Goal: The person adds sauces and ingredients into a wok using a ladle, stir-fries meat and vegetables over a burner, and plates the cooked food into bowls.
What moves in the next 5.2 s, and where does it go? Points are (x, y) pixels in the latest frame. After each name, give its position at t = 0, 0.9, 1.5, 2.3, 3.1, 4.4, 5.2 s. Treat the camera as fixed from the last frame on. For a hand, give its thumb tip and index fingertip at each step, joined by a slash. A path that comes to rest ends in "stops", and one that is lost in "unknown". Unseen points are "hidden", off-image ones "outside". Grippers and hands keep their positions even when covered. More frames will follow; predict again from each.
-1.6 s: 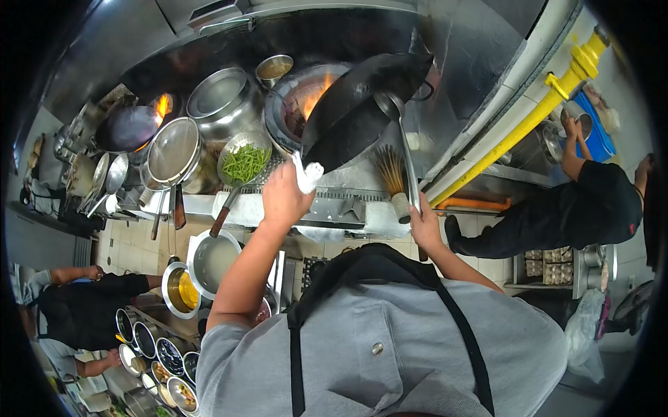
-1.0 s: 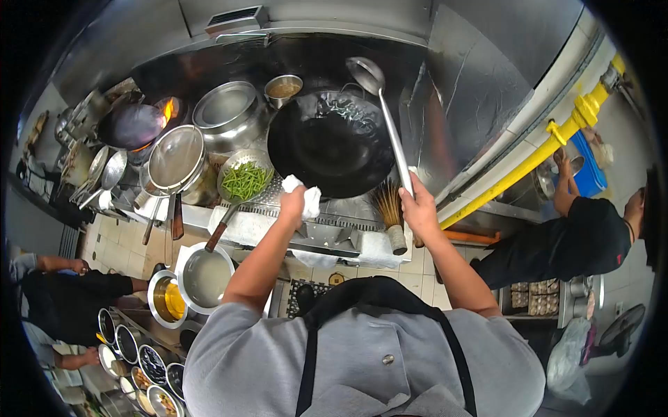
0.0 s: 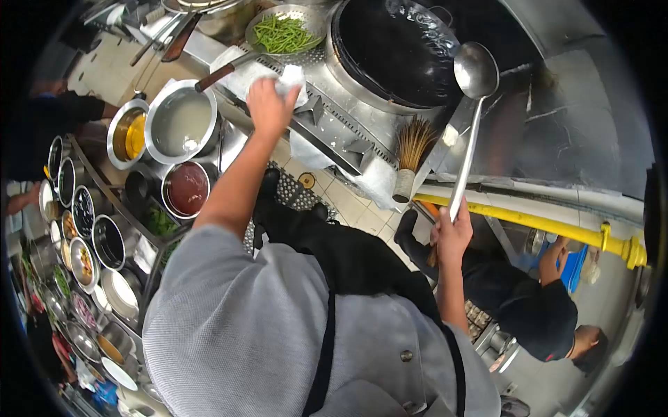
long steel ladle: (471, 136) (87, 195) (91, 196) (217, 66) (404, 78) hidden hidden
steel ingredient bowl: hidden (82, 264) (82, 264) (86, 260) (88, 265) outside outside
empty steel bowl: hidden (183, 384) (183, 384) hidden hidden (182, 389) (178, 416)
left hand: (296, 91)/(277, 84) (207, 267)/(203, 259) (221, 311)/(222, 310) (96, 281)/(98, 283) (90, 282)/(94, 284) outside/(289, 416) outside
right hand: (442, 209)/(458, 191) (144, 189)/(140, 174) (133, 180)/(133, 180) (457, 134)/(406, 93) (401, 102)/(399, 104) (181, 387)/(183, 379) (173, 415)/(173, 411)

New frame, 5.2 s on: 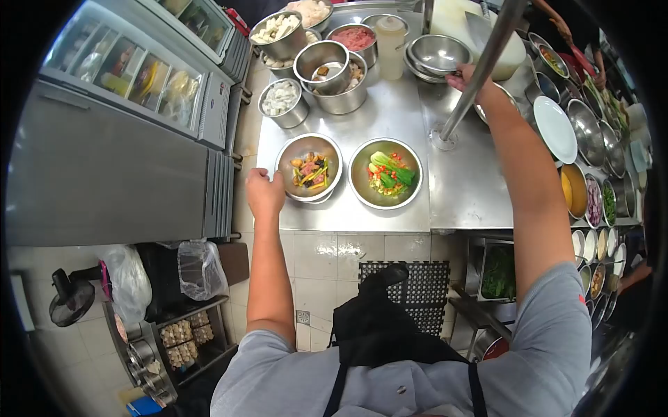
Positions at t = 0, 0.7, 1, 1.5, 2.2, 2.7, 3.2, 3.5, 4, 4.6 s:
long steel ladle: hidden outside outside outside outside outside hidden (612, 364) (617, 346) (619, 349)
steel ingredient bowl: (309, 167) (509, 278) outside outside outside (511, 412) (510, 113) (501, 112) stops
left hand: (274, 172)/(266, 175) (499, 258)/(502, 247) outside outside outside (529, 403)/(528, 399) (500, 107)/(489, 108) (485, 108)/(476, 118) (569, 118)/(547, 106) (600, 137)/(591, 122)
right hand: (455, 62)/(453, 65) outside outside outside outside outside (544, 415)/(549, 407) (586, 361)/(586, 361) (593, 343)/(593, 346) (601, 343)/(599, 350)

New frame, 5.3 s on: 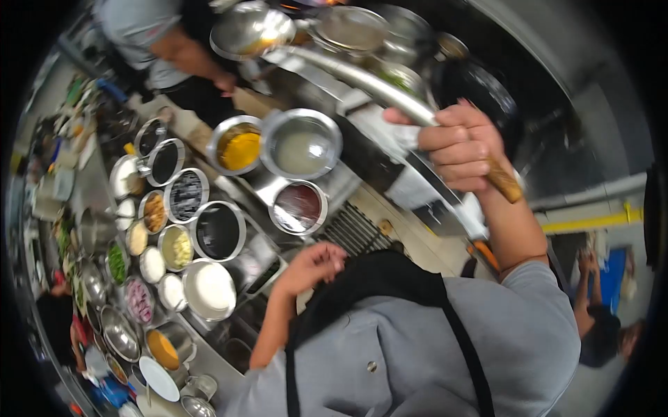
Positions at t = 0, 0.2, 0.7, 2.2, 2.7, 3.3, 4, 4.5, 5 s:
long steel ladle: (350, 75) (500, 109) (517, 132) (508, 122) (531, 172) (525, 140) (499, 115) (516, 144) (510, 137)
left hand: (339, 265)/(343, 256) (409, 232)/(409, 231) (432, 215)/(436, 222) (356, 209)/(357, 213) (354, 231)/(351, 233) (348, 225)/(347, 229) (346, 226)/(345, 229) (350, 240)/(348, 244) (348, 230)/(347, 235)
right hand: (443, 115)/(391, 120) (542, 155)/(514, 145) (518, 160)/(518, 159) (518, 154)/(519, 148) (537, 221)/(537, 211) (527, 165)/(526, 170) (506, 144)/(506, 143) (531, 179)/(531, 169) (525, 168)/(524, 160)

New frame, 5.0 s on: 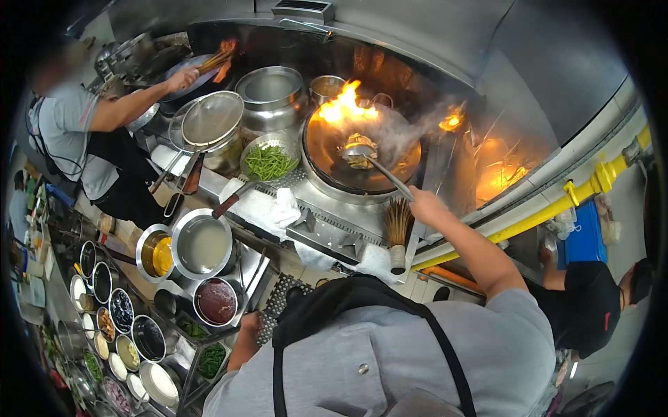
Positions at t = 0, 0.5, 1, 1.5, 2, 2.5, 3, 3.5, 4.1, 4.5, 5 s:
long steel ladle: (385, 174) (394, 181) (384, 162) (377, 162) (382, 163) (389, 161) (384, 166) (403, 153) (396, 158) (394, 167) (388, 164)
left hand: (263, 313)/(262, 317) (264, 317)/(261, 321) (262, 327)/(262, 330) (259, 315)/(259, 320) (265, 328)/(264, 332) (263, 322)/(261, 324) (288, 276)/(286, 279) (374, 200)/(366, 204) (378, 199)/(368, 201) (375, 217)/(366, 219) (385, 210)/(365, 212)
right hand: (413, 202)/(413, 192) (423, 214)/(424, 202) (387, 186)/(389, 188) (380, 178)/(382, 184) (390, 184)/(393, 188) (397, 181)/(400, 185) (401, 196)/(402, 189) (412, 190)/(417, 184) (415, 202)/(419, 191) (418, 203)/(416, 192) (415, 200)/(414, 188)

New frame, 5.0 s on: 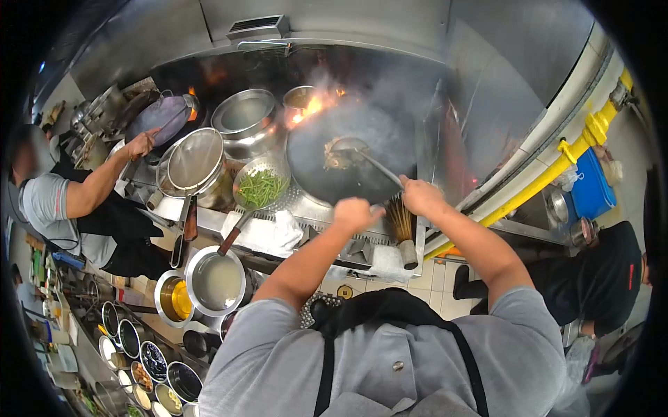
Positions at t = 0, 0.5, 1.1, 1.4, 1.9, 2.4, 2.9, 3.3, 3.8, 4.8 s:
long steel ladle: (376, 165) (374, 164) (384, 155) (372, 150) (371, 160) (384, 157) (229, 273) (119, 350) (114, 344) (167, 254)
left hand: (384, 212)/(364, 218) (382, 212)/(363, 215) (381, 220)/(361, 214) (367, 196)/(349, 190) (366, 295)/(365, 284) (365, 304)/(353, 294) (284, 372)/(275, 361) (227, 415)/(223, 401) outside/(215, 410) (254, 391)/(251, 373)
right hand: (410, 195)/(407, 183) (406, 196)/(404, 181) (419, 183)/(420, 172) (396, 174)/(397, 165) (402, 186)/(400, 172) (409, 184)/(408, 176) (306, 300)/(286, 293) (141, 355)/(140, 350) (130, 350)/(129, 345) (229, 287)/(204, 286)

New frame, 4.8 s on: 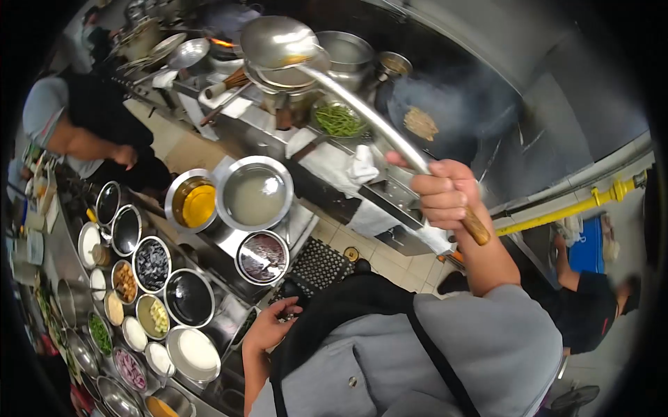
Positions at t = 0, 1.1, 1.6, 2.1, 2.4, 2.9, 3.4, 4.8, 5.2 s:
long steel ladle: (355, 107) (451, 131) (452, 129) (462, 143) (450, 133) (466, 136) (458, 140) (457, 152) (455, 133)
left hand: (297, 321)/(296, 299) (397, 256)/(398, 255) (399, 257)/(398, 244) (353, 246)/(337, 234) (358, 237)/(343, 225) (355, 228)/(340, 216) (359, 226)/(346, 215) (365, 220)/(354, 208) (366, 224)/(357, 211)
right hand: (436, 166)/(389, 158) (462, 151)/(463, 152) (461, 151)/(463, 152) (465, 164)/(466, 165) (460, 161)/(459, 156) (472, 157)/(470, 159) (463, 157)/(461, 157) (478, 193)/(475, 178) (466, 158)/(464, 153)

